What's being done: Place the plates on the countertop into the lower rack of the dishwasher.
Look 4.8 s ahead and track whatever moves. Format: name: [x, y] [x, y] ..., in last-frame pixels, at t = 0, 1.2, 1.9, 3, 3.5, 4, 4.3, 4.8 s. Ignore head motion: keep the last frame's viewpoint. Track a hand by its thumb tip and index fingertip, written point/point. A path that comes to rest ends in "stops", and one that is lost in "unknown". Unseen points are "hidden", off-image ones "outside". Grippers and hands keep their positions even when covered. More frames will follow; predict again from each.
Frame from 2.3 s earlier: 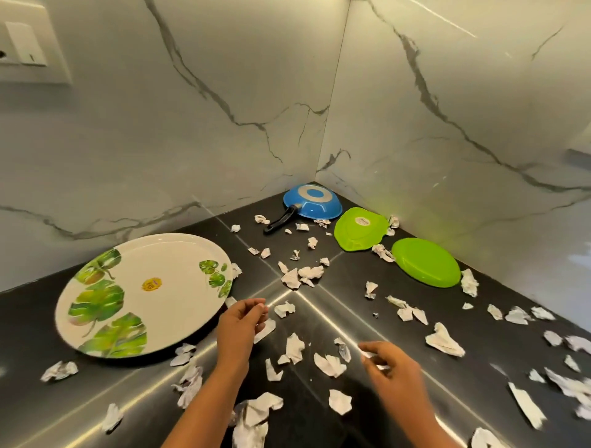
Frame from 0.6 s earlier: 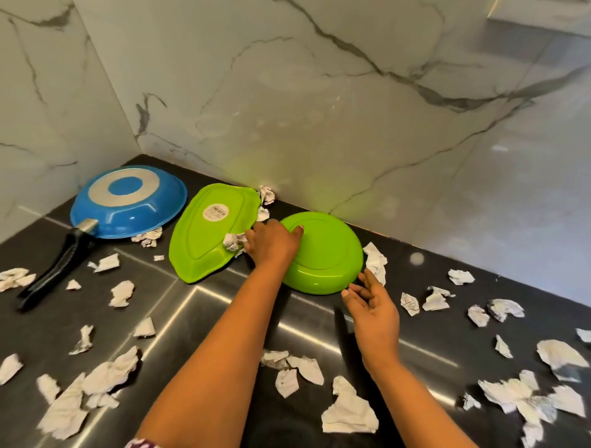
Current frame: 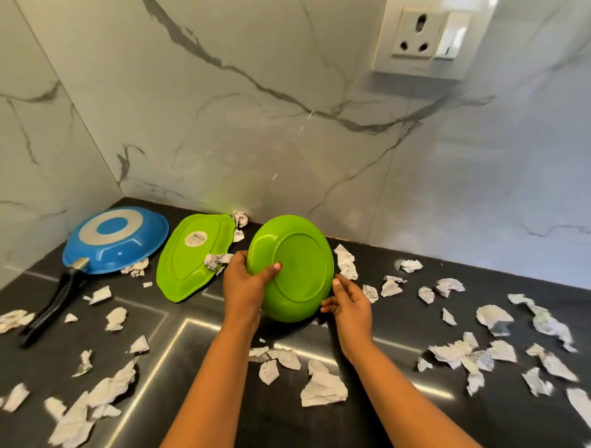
round green plate: [291, 268] outside hidden outside outside outside outside outside
left hand: [281, 269]/[265, 257] outside unknown
right hand: [337, 284]/[333, 280] outside unknown

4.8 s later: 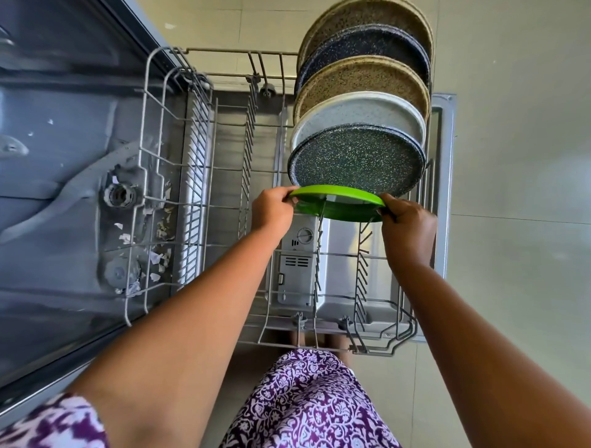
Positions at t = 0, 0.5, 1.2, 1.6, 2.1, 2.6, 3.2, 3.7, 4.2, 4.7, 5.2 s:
round green plate: [337, 202] [328, 192] [348, 200] [355, 204] stops
left hand: [292, 196]/[295, 185] [286, 210]/[286, 201] [295, 210]/[294, 201] [286, 276]/[291, 263] outside unknown
right hand: [387, 208]/[384, 189] [377, 181]/[369, 164] [398, 216]/[402, 192] [373, 281]/[390, 253] outside unknown

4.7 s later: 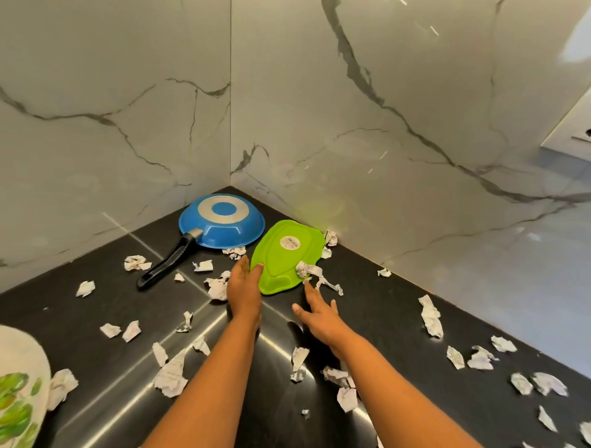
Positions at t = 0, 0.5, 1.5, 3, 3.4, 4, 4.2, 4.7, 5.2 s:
green leaf-shaped plate: [287, 256] [291, 261] [381, 326] hidden hidden hidden hidden hidden hidden
left hand: [261, 265]/[247, 258] [254, 262]/[256, 260] [357, 303]/[362, 312] unknown
right hand: [295, 305]/[306, 278] [297, 303]/[309, 277] [436, 365]/[431, 355] unknown

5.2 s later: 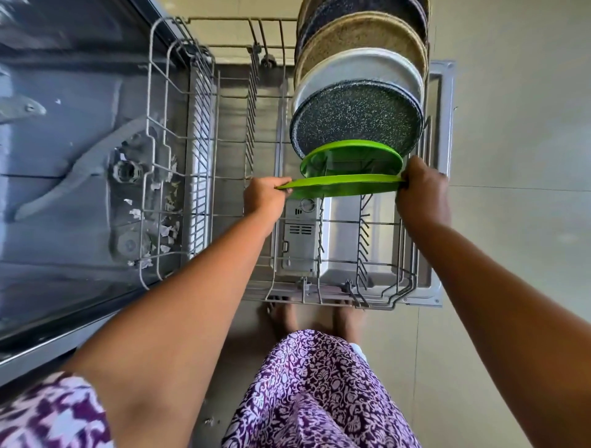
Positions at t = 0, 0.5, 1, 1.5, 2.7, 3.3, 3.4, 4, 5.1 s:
green leaf-shaped plate: [341, 186] [342, 189] [330, 200] stops
left hand: [288, 194]/[288, 181] [292, 191]/[286, 182] [296, 230]/[294, 216] [179, 261]/[185, 211] unknown
right hand: [416, 184]/[407, 179] [407, 193]/[398, 188] [378, 237]/[377, 212] [301, 208]/[289, 124] unknown

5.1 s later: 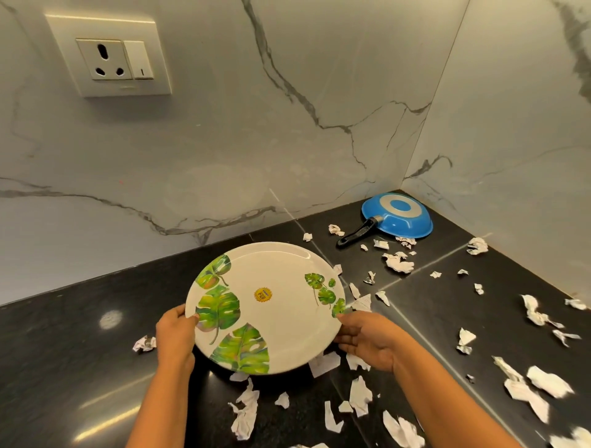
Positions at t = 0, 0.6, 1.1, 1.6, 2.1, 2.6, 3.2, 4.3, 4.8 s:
large white plate with leaf print: [265, 307] [390, 357] outside hidden hidden hidden hidden hidden hidden
left hand: [199, 317]/[198, 304] [311, 326]/[315, 311] [425, 389]/[434, 377] outside unknown
right hand: [338, 323]/[331, 321] [472, 410]/[465, 400] outside unknown

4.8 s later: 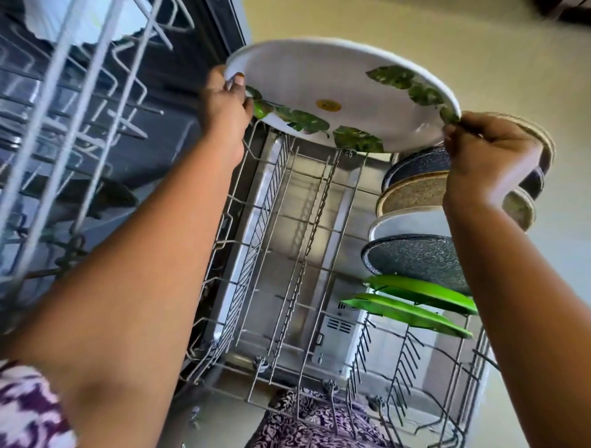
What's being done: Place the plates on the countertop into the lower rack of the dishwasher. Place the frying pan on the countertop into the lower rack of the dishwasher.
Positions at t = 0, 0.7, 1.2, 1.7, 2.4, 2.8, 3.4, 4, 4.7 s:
large white plate with leaf print: [340, 95] [326, 122] [324, 111] [310, 97] [325, 129] [336, 149] [336, 149] [336, 149] hidden
left hand: [240, 83]/[242, 70] [245, 111]/[238, 101] [229, 86]/[233, 87] [217, 72]/[219, 74] [253, 125]/[244, 102] [278, 204]/[286, 197] outside unknown
right hand: [443, 128]/[455, 113] [431, 139]/[427, 126] [416, 93]/[401, 85] [411, 77]/[388, 71] [395, 132]/[415, 108] [373, 222]/[396, 185] outside unknown

